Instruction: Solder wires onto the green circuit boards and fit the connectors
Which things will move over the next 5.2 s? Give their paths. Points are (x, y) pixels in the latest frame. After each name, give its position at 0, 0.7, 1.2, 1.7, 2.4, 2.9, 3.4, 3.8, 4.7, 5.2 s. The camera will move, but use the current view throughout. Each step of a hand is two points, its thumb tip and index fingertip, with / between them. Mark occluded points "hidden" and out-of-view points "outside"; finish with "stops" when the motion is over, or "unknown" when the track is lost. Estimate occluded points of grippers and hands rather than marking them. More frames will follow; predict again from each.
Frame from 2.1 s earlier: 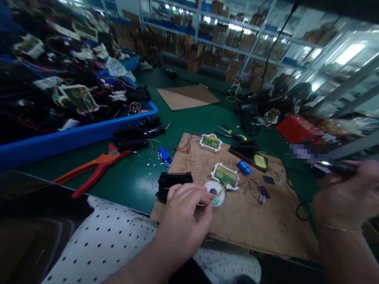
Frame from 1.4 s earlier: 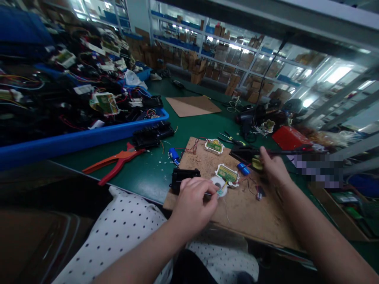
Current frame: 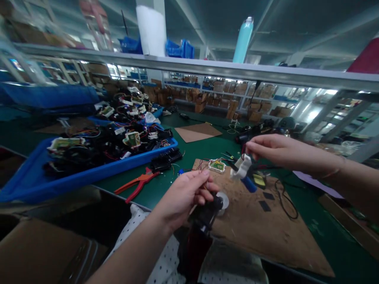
white-framed circuit board with wired black housing and battery: (242, 167) (188, 183) hidden hidden (134, 140) stops
white-framed circuit board with round tab and wired battery: (217, 166) (217, 166) (217, 166) (217, 166) (216, 164) (191, 197) (195, 202) stops
tiny green circuit board: hidden hidden hidden hidden hidden (316, 224) (279, 214) (243, 204) (220, 198) (215, 202)
left hand: (210, 171)/(214, 182) (179, 149)/(185, 152) (152, 116)/(152, 119) unknown
right hand: (246, 147)/(250, 158) (209, 190)/(194, 172) (243, 180)/(242, 175) (231, 187)/(228, 186) (291, 211)/(291, 210) (317, 233)/(324, 236) unknown

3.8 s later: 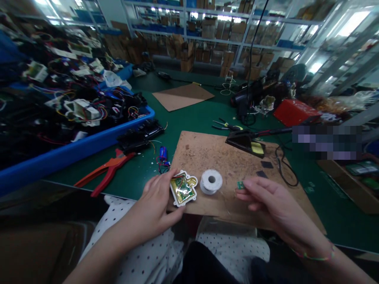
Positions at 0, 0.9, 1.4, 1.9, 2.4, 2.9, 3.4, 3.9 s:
white-framed circuit board with round tab and wired battery: (183, 189) (180, 188) (180, 187) (181, 188) (182, 189) (185, 189) (188, 192) (189, 200)
tiny green circuit board: (241, 185) (211, 180) (205, 183) (202, 184) (206, 185) stops
left hand: (182, 205)/(179, 172) (183, 205)/(176, 169) (182, 205)/(176, 170) (183, 206)/(175, 170) (173, 183)/(179, 176) (179, 181)/(186, 178) (194, 181)/(196, 181) (200, 190)/(200, 192)
right hand: (245, 182)/(241, 189) (211, 180)/(208, 171) (206, 180)/(205, 183) (204, 182)/(201, 180) (224, 154)/(221, 153) (226, 160)/(223, 156) (226, 160)/(223, 157) (223, 170)/(218, 164)

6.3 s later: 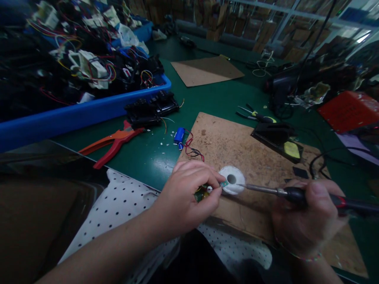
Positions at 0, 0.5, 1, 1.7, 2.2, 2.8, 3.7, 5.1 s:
black and red soldering iron: (317, 200) (299, 195) (294, 195) stops
right hand: (311, 184)/(308, 196) (283, 178)/(282, 192) (280, 180)/(278, 191) (278, 179)/(276, 193) (278, 178)/(278, 192) (282, 180)/(279, 193) (278, 179)/(277, 192) (277, 181)/(277, 194)

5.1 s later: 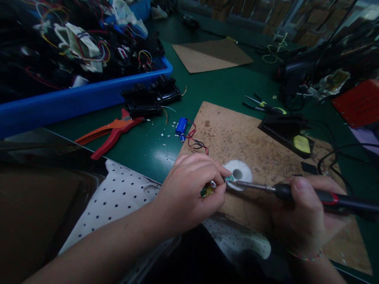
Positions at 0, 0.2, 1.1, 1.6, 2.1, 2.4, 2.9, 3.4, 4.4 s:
black and red soldering iron: (311, 196) (311, 197) (323, 188) (275, 182) (271, 177) stops
white-framed circuit board with round tab and wired battery: (207, 190) (207, 190) (207, 190) (207, 190) (197, 190) (199, 191) (200, 193) (200, 193) (201, 189)
left hand: (221, 185)/(224, 189) (220, 186)/(222, 190) (220, 186)/(222, 190) (223, 186)/(224, 191) (184, 177)/(188, 171) (197, 194)/(198, 183) (201, 187)/(206, 180) (201, 184)/(206, 182) (190, 187)/(195, 187)
right hand: (290, 178)/(288, 191) (292, 178)/(289, 191) (318, 182)/(307, 175) (233, 182)/(265, 148) (231, 182)/(261, 147) (231, 181)/(261, 147) (231, 181)/(259, 148) stops

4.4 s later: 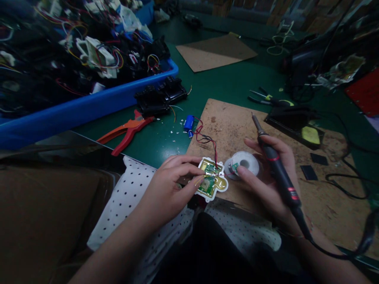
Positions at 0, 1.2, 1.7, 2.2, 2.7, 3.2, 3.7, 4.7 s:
left hand: (200, 177)/(205, 176) (188, 189)/(192, 187) (192, 177)/(195, 177) (223, 158)/(220, 159) (221, 169)/(217, 158) (200, 164)/(204, 158) (216, 172)/(220, 172) (213, 174)/(216, 175)

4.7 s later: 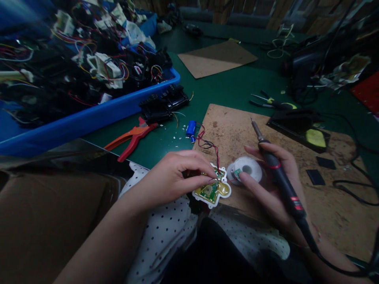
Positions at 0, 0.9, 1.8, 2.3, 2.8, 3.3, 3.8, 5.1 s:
black and red soldering iron: (278, 173) (278, 174) (346, 168) (347, 177) (320, 181) (317, 180) (316, 181) hidden
left hand: (215, 180)/(218, 181) (231, 177)/(231, 179) (231, 178)/(234, 183) stops
right hand: (241, 177)/(262, 146) (242, 177)/(262, 147) (337, 156)/(337, 135) (368, 165)/(330, 171) (304, 162)/(294, 176) (302, 163)/(291, 174) (303, 163)/(291, 174) unknown

